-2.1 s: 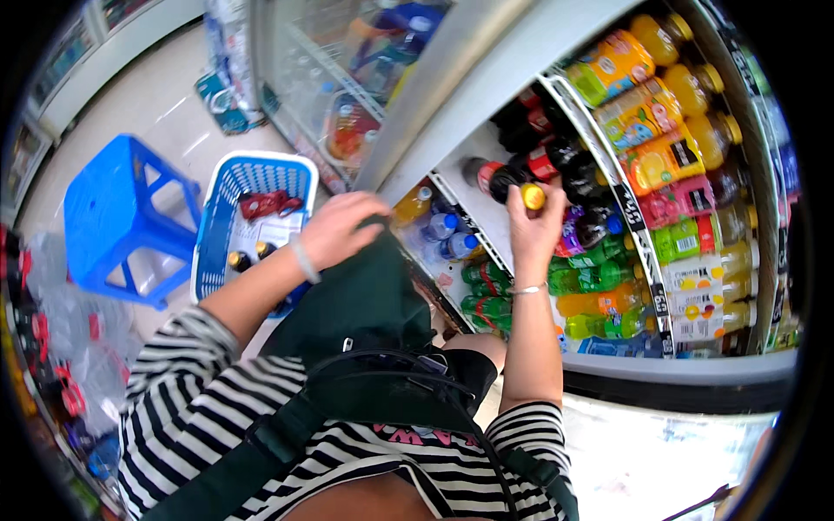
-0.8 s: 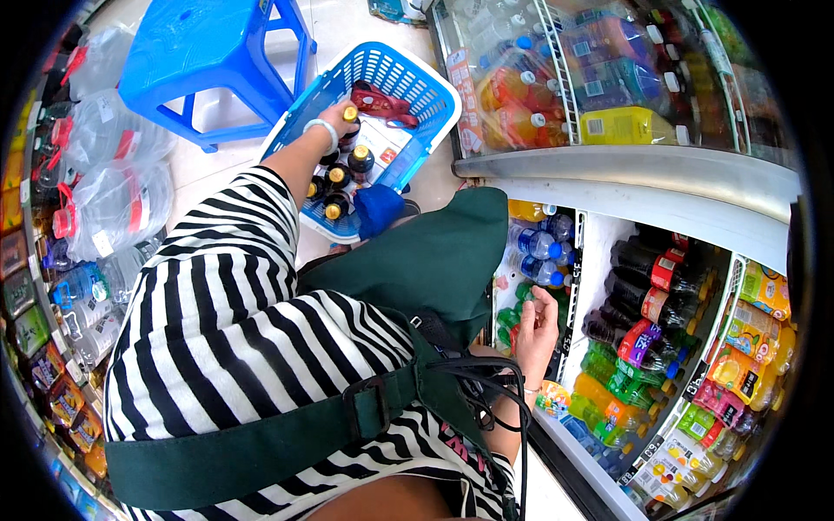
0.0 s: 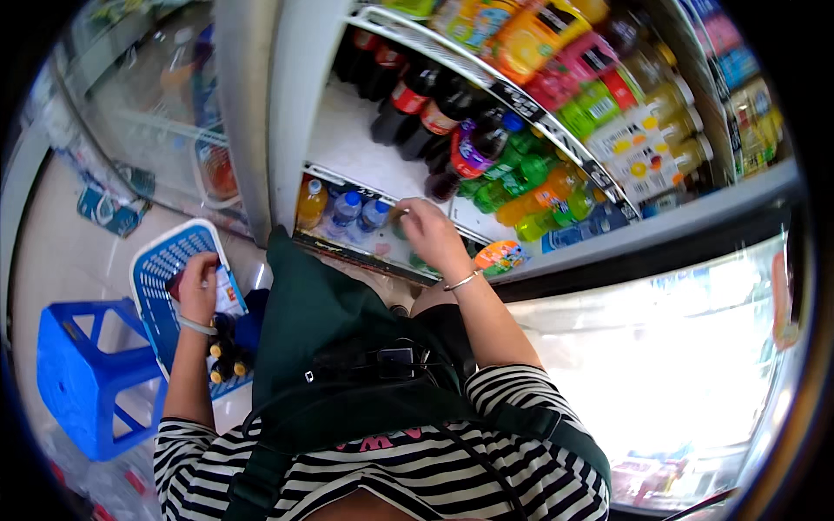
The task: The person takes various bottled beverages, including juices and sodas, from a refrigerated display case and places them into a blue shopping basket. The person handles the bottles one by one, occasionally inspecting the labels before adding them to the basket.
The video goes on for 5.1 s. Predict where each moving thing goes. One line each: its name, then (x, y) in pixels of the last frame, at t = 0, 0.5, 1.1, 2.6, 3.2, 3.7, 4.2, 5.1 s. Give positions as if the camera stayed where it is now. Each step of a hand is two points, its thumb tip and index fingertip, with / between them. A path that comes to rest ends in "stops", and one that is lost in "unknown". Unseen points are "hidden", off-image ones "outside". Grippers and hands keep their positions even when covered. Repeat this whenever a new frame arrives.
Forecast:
cola bottle with yellow cap: hidden hidden hidden (182, 264) (170, 274) (193, 288) (196, 295) hidden
cola bottle with yellow cap: hidden hidden hidden (200, 313) (190, 285) (211, 287) (212, 294) hidden
left hand: (212, 270)/(213, 258) (332, 42)/(324, 21) (339, 19)/(335, 6) (190, 257)/(168, 202) (181, 258)/(165, 248) (209, 272)/(189, 272) (215, 292)/(199, 282) (200, 262)/(205, 245)
right hand: (407, 221)/(405, 209) (434, 286)/(433, 278) (448, 303)/(448, 295) (441, 286)/(440, 283) (437, 287)/(437, 285) (445, 294)/(445, 292) (440, 292)/(441, 290) (438, 295)/(437, 294)

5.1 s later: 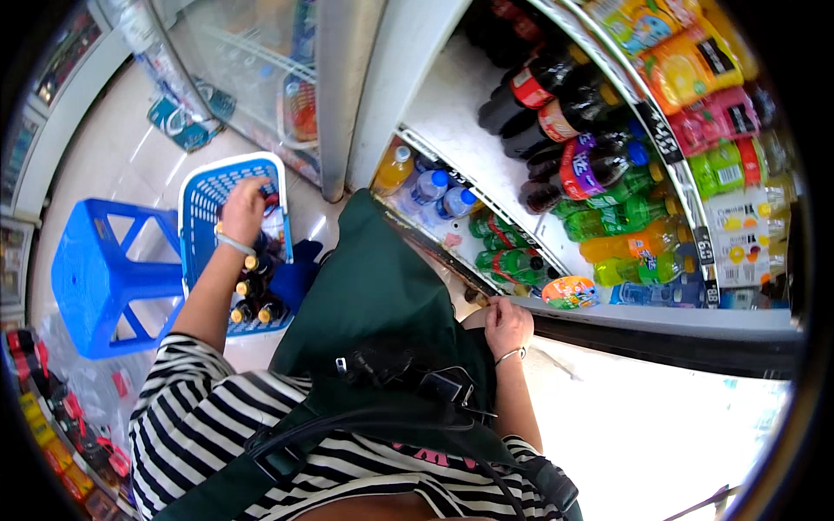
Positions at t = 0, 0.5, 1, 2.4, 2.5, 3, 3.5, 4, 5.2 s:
cola bottle with yellow cap: hidden hidden hidden (460, 51) (463, 52) (487, 74) (465, 83) (174, 206) (210, 239)
cola bottle with yellow cap: hidden hidden hidden (502, 91) (501, 97) (508, 139) (498, 165) (195, 240) (217, 259)
cola bottle with yellow cap: (528, 90) (528, 90) (528, 90) (528, 90) (528, 90) (528, 90) (532, 134) (544, 135) (554, 139)
left hand: (256, 197)/(266, 182) (546, 71)/(540, 47) (480, 6)/outside (503, 78)/(497, 43) (501, 83)/(500, 48) (522, 113)/(530, 79) (518, 126)/(516, 76) (192, 198)/(178, 179) (216, 266)/(217, 243)
right hand: (495, 308)/(495, 307) (497, 313)/(497, 309) (505, 322)/(505, 317) (497, 312)/(498, 310) (497, 311)/(498, 310) (500, 308)/(500, 306) (584, 128)/(608, 99) (586, 97)/(609, 86) (600, 105)/(624, 98)

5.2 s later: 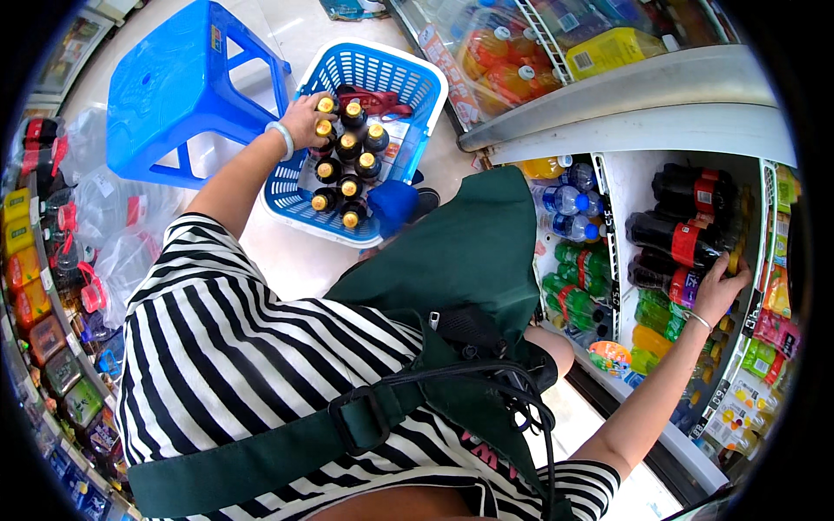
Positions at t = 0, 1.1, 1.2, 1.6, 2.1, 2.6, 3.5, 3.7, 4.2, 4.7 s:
cola bottle with yellow cap: (682, 242) (642, 303) (555, 273) (330, 155) (292, 156) (293, 170) (296, 199) stops
cola bottle with yellow cap: (697, 190) (697, 190) (697, 190) (697, 190) (697, 190) (697, 190) (692, 187) (692, 184) (673, 190) (584, 258)
left hand: (321, 142)/(334, 119) (446, 194)/(474, 149) (503, 276)/(549, 218) (355, 143)/(344, 117) (307, 156)/(294, 138) (292, 194)/(290, 177) (340, 184)/(345, 177) (352, 198)/(361, 192) (388, 192)/(396, 188) (572, 275)/(607, 216)
right hand: (727, 250)/(741, 257) (669, 294)/(694, 285) (565, 267)/(596, 248) (525, 272)/(543, 239) (538, 287)/(546, 270) (707, 216)/(721, 204) (714, 170)/(723, 173) (734, 172)/(742, 163) (670, 179)/(686, 178) (573, 271)/(594, 263)

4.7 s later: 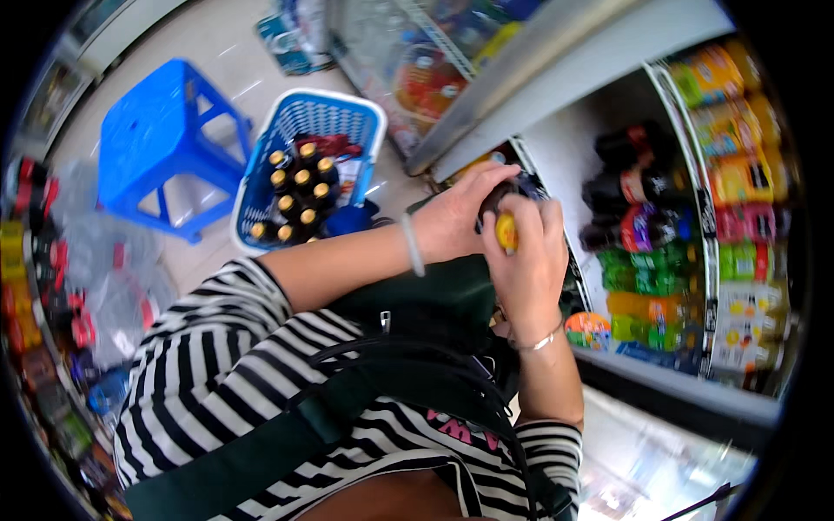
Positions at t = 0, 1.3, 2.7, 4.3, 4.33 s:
cola bottle with yellow cap: (506, 212) (350, 167) (355, 162) stops
cola bottle with yellow cap and pale label: (632, 188) (632, 192) (404, 200) hidden hidden
left hand: (503, 234)/(515, 170) (353, 173)/(357, 156) (414, 210)/(416, 177) (635, 120)/(641, 109) (633, 118)/(639, 107)
right hand: (493, 221)/(504, 202) (663, 195)/(680, 180) (415, 212)/(422, 176) (480, 311)/(481, 299) (480, 311)/(481, 299)

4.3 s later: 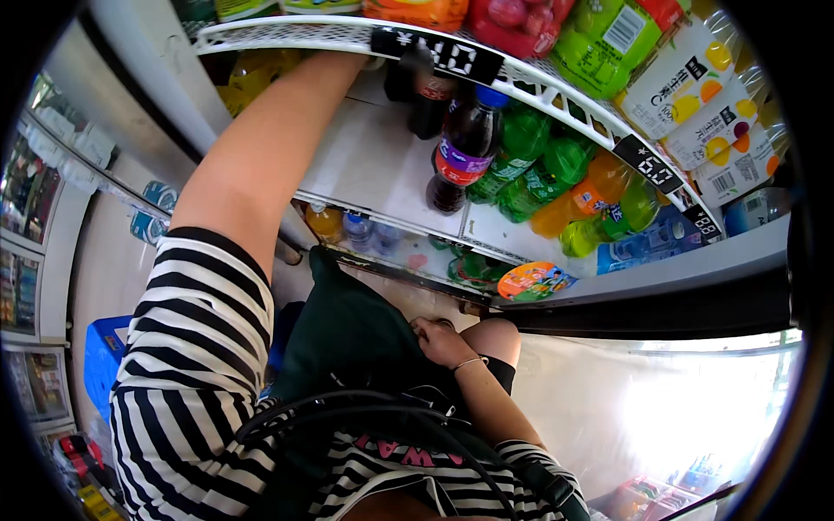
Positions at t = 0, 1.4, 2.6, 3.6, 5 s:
cola bottle with yellow cap and pale label: (431, 99) (431, 99) (431, 99) (431, 99) (243, 335)
left hand: (387, 35)/(383, 19) (183, 323)/(168, 317) (235, 295)/(227, 279) (404, 54)/(396, 29) (198, 306)/(185, 284)
right hand: (422, 338)/(415, 326) (422, 320)/(411, 309) (428, 337)/(426, 329) (414, 348)/(401, 333) (416, 333)/(412, 315)

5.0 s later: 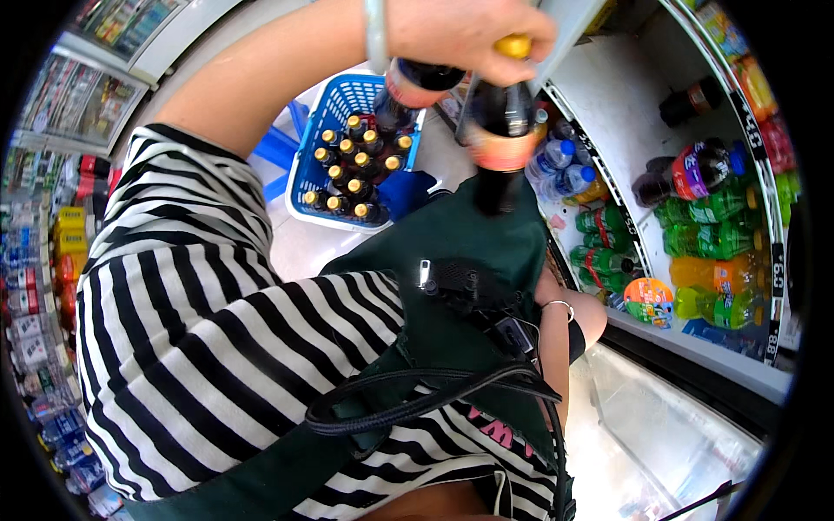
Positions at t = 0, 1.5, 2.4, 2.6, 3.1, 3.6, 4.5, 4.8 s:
cola bottle with yellow cap and pale label: (500, 134) hidden hidden hidden hidden hidden (459, 150) (459, 150)
cola bottle with yellow cap and pale label: (417, 81) hidden hidden hidden hidden hidden hidden (445, 172)
cola bottle with yellow cap and pale label: (692, 100) (692, 100) (692, 100) (692, 100) (692, 100) hidden hidden (642, 96)
left hand: (520, 74)/(523, 52) (452, 165)/(456, 154) (438, 181)/(451, 148) (438, 185)/(449, 153) (547, 125)/(562, 116) (645, 73)/(644, 60) (635, 39)/(638, 23) (633, 49)/(633, 27)
right hand: (524, 272)/(528, 256) (533, 304)/(533, 293) (519, 300)/(521, 287) (519, 298)/(522, 283) (519, 295)/(520, 280) (510, 297)/(510, 286) (515, 286)/(515, 272) (518, 279)/(515, 267)

